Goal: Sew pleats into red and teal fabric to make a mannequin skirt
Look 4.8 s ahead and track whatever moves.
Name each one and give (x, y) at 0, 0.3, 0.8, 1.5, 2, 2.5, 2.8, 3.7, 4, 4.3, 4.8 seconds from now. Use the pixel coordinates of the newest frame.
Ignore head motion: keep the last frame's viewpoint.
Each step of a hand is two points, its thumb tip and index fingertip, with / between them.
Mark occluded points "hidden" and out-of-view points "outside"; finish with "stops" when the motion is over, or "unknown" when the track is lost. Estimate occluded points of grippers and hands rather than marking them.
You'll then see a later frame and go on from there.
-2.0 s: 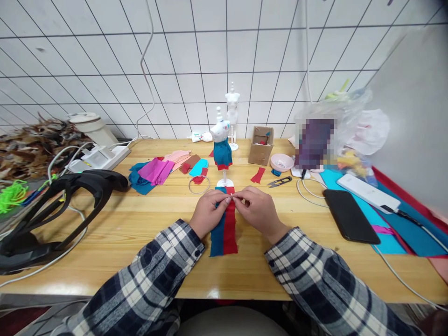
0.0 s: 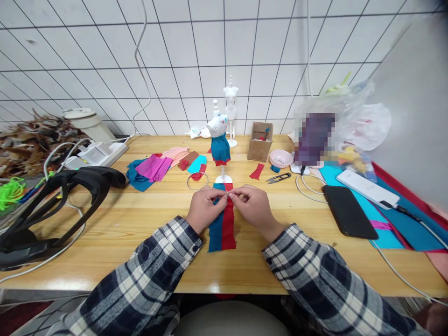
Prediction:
left hand: (225, 197)/(229, 199) (226, 196)/(229, 197) (225, 195)/(226, 197) (227, 197)/(230, 198) (229, 201)/(233, 203) (228, 203)/(233, 202) (225, 197)/(229, 197) (234, 207)/(232, 204) (244, 220)/(240, 212) (248, 218)/(242, 214) (251, 216)/(245, 209)
right hand: (232, 195)/(228, 195) (231, 194)/(228, 195) (230, 197)/(225, 195) (232, 193)/(235, 194) (258, 143)/(260, 140) (269, 136)/(265, 133) (238, 187)/(235, 185) (254, 187)/(252, 188) (251, 192)/(247, 193) (253, 194)/(249, 195) (253, 194)/(250, 195)

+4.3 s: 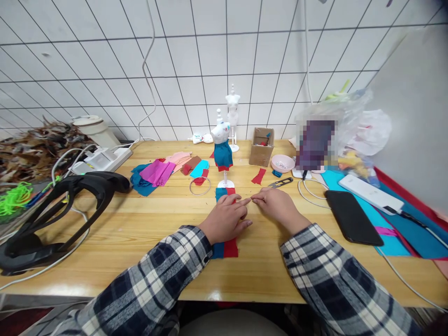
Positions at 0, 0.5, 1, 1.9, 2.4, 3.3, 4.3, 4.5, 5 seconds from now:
thin roll of white tape: (200, 187) (200, 187) (200, 187) (199, 186) (227, 191) (228, 193) (226, 194) (226, 194) (227, 199)
left hand: (251, 223)/(245, 219) (254, 221)/(248, 214) (255, 221)/(248, 214) (197, 194)/(196, 188) (222, 204)/(224, 206) (226, 211)/(237, 208) (229, 212)/(237, 204) (229, 212)/(237, 204) (224, 210)/(234, 206)
right hand: (255, 199)/(251, 200) (256, 198)/(253, 200) (258, 199)/(254, 201) (258, 195)/(254, 197) (244, 199)/(244, 188) (237, 209)/(241, 190) (236, 207)/(237, 198) (237, 206)/(236, 204) (237, 207)/(233, 199)

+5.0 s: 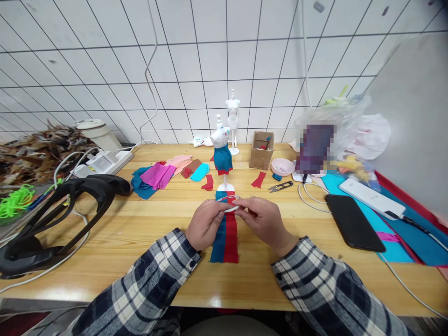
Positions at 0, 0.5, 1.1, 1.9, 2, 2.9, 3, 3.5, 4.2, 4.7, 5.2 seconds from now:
thin roll of white tape: (227, 203) (226, 199) (222, 201) (217, 203) (218, 206) (197, 195) stops
left hand: (223, 214)/(233, 210) (231, 214)/(226, 206) (232, 215)/(232, 214) (224, 209)/(224, 214) (224, 209)/(223, 217) (212, 195)/(210, 193) (226, 205)/(225, 208) (229, 204)/(234, 215) (232, 212)/(241, 207) (227, 210)/(234, 212) (223, 211)/(233, 209)
right hand: (236, 211)/(232, 204) (236, 212)/(234, 210) (234, 208)/(236, 204) (235, 210)/(233, 212) (233, 212)/(230, 213) (235, 214)/(236, 215) (233, 215)/(237, 217) (242, 203)/(244, 191) (239, 205)/(237, 207) (236, 210)/(230, 206) (236, 212)/(228, 204)

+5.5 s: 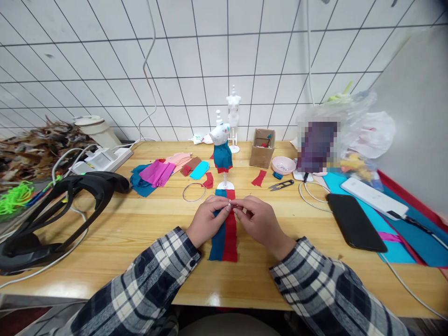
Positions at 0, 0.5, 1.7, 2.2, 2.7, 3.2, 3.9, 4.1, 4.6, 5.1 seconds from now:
left hand: (231, 207)/(236, 209) (227, 207)/(236, 208) (224, 205)/(233, 206) (220, 203)/(229, 204) (220, 203)/(230, 203) (221, 204)/(230, 204) (223, 208)/(232, 208) (225, 210)/(235, 210) (230, 212)/(238, 212) (235, 216)/(234, 211)
right hand: (236, 209)/(230, 204) (236, 211)/(228, 203) (250, 171)/(256, 171) (268, 143)/(264, 140) (233, 177)/(229, 177) (232, 192)/(228, 192) (273, 146)/(269, 143) (245, 191)/(241, 187) (235, 208)/(233, 208) (255, 199)/(255, 200)

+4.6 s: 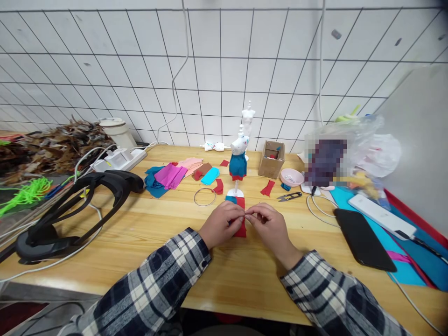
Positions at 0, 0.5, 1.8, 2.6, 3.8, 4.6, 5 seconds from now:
red and teal fabric strip: (237, 213) (237, 213) (237, 213) (237, 213) (238, 216) (233, 246) (233, 245)
left hand: (243, 218)/(250, 218) (247, 222)/(246, 217) (273, 244)/(264, 226) (272, 245)/(262, 230) (228, 205)/(233, 201) (236, 218)/(236, 214) (234, 210)/(236, 206)
right hand: (247, 215)/(245, 215) (266, 207)/(265, 209) (270, 212)/(264, 212) (271, 213)/(266, 212) (242, 223)/(239, 207) (242, 208)/(242, 206) (244, 211)/(243, 211)

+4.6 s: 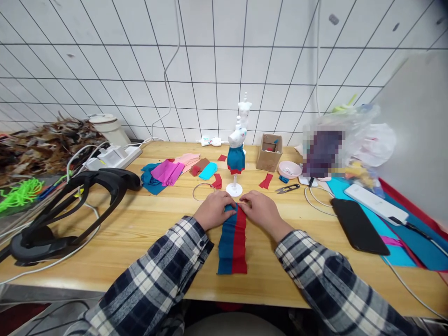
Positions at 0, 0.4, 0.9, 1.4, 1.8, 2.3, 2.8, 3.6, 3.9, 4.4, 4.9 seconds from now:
red and teal fabric strip: (233, 238) (231, 238) (231, 239) (231, 241) (233, 241) (227, 202) (232, 202) (232, 201) stops
left hand: (235, 211)/(235, 208) (232, 203)/(234, 200) (235, 200)/(232, 201) (236, 204)/(232, 204) (242, 206)/(238, 202) (213, 189)/(206, 166) (243, 232)/(236, 222) (233, 220)/(231, 222) (232, 220)/(230, 222) (233, 220)/(226, 221) (243, 221)/(239, 225)
right hand: (241, 201)/(240, 200) (242, 204)/(241, 204) (244, 204)/(241, 205) (244, 211)/(240, 208) (245, 205)/(243, 206) (239, 219)/(236, 218) (247, 226)/(240, 219) (246, 220)/(243, 221) (245, 218)/(245, 220) (248, 216)/(248, 220) (246, 217)/(249, 221)

